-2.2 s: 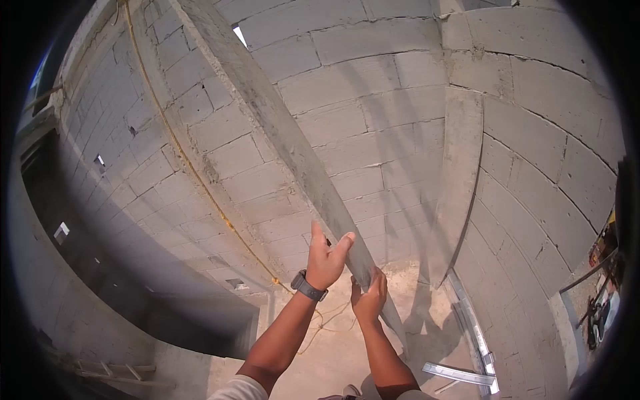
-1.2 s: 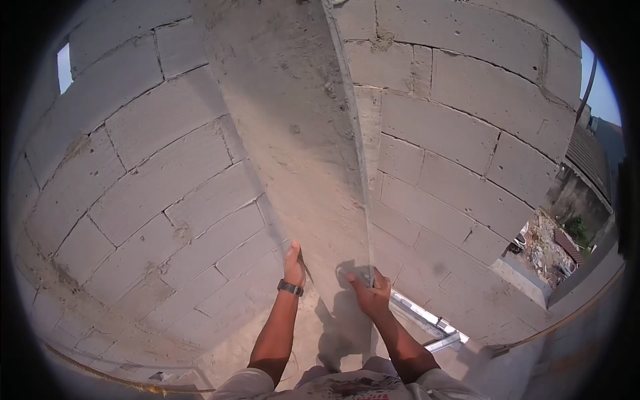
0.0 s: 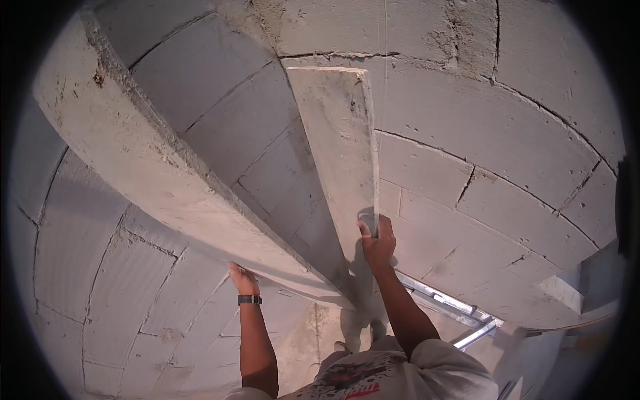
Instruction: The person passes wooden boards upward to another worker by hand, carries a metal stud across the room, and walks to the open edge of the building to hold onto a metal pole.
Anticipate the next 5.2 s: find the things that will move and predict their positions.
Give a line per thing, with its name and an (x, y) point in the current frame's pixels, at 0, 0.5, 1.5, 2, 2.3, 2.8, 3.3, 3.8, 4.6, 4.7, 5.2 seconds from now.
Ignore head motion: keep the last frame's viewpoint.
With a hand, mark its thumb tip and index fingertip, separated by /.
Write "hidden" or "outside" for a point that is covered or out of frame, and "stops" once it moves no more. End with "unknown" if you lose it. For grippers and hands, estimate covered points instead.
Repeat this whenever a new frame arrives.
long cement-stained wooden board: (185, 195) (123, 97) (317, 162) hidden hidden hidden hidden hidden hidden hidden hidden
short cement-stained wooden board: (345, 175) (346, 210) (477, 215) (577, 258) hidden hidden hidden hidden hidden hidden hidden
left hand: (228, 264)/(235, 250) (244, 236)/(254, 229) (310, 267)/(316, 271) (366, 341)/(378, 348) (364, 344)/(382, 335) (408, 362)/(444, 338) unknown
right hand: (361, 225)/(373, 213) (344, 275)/(346, 256) (456, 300)/(472, 287) unknown

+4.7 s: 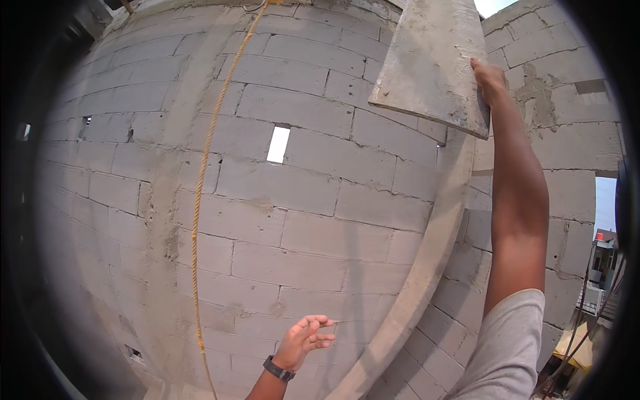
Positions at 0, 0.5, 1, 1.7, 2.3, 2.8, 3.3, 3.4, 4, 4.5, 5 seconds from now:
short cement-stained wooden board: (436, 55) (417, 44) hidden hidden hidden hidden hidden hidden hidden hidden hidden
left hand: (314, 322)/(324, 319) (305, 341)/(312, 340) outside unknown
right hand: (470, 58)/(479, 71) (458, 52)/(479, 62) (331, 313)/(331, 314) unknown

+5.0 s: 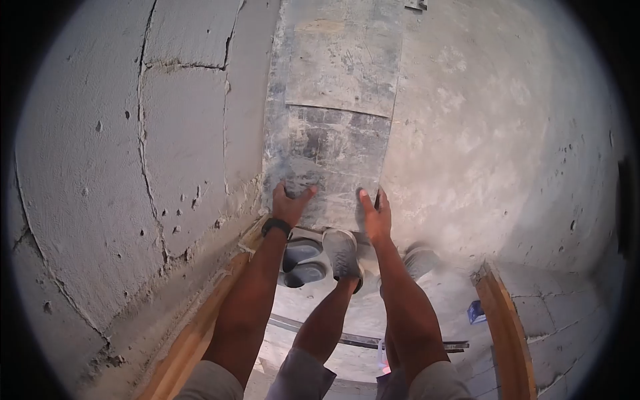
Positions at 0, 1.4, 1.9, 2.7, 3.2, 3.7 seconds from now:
stack of dark-stained wooden boards: (335, 130) outside (323, 19) (295, 12) outside (150, 32)
left hand: (314, 189)/(292, 179) (306, 368)/(264, 342) (293, 292)/(284, 267) (254, 285)/(256, 271) (255, 365)/(245, 330) outside/(238, 365)
right hand: (361, 193)/(373, 186) (397, 267)/(376, 262) (383, 298)/(393, 282) (348, 297)/(375, 284) (385, 385)/(400, 348) outside/(366, 387)

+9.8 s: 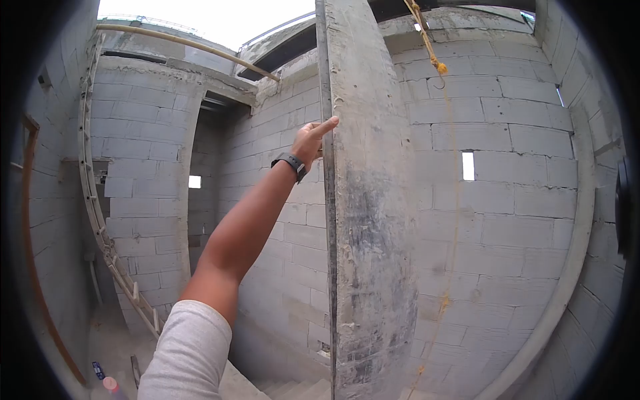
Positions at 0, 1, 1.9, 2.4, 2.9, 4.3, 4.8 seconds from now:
stack of dark-stained wooden boards: (368, 190) (369, 235) hidden hidden hidden hidden hidden
left hand: (337, 126)/(330, 135) outside outside unknown
right hand: (378, 391)/(369, 384) (373, 252)/(365, 252) (338, 248)/(342, 252) unknown

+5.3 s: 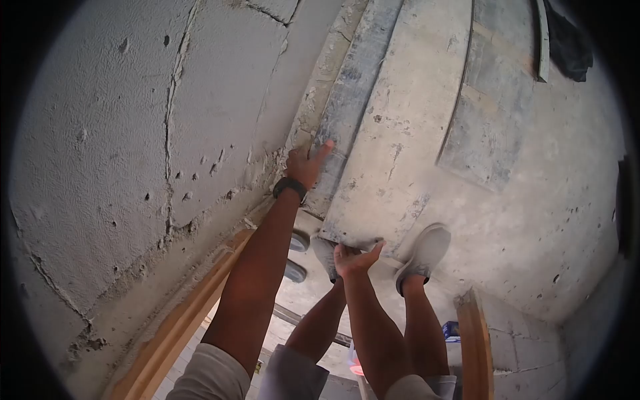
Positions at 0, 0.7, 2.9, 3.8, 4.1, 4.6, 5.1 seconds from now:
pair of pale and grey wooden boards: (400, 110) (432, 55) hidden outside outside outside outside
left hand: (330, 150)/(306, 148) (350, 295)/(301, 260) unknown
right hand: (387, 240)/(358, 239) (372, 315)/(337, 306) unknown

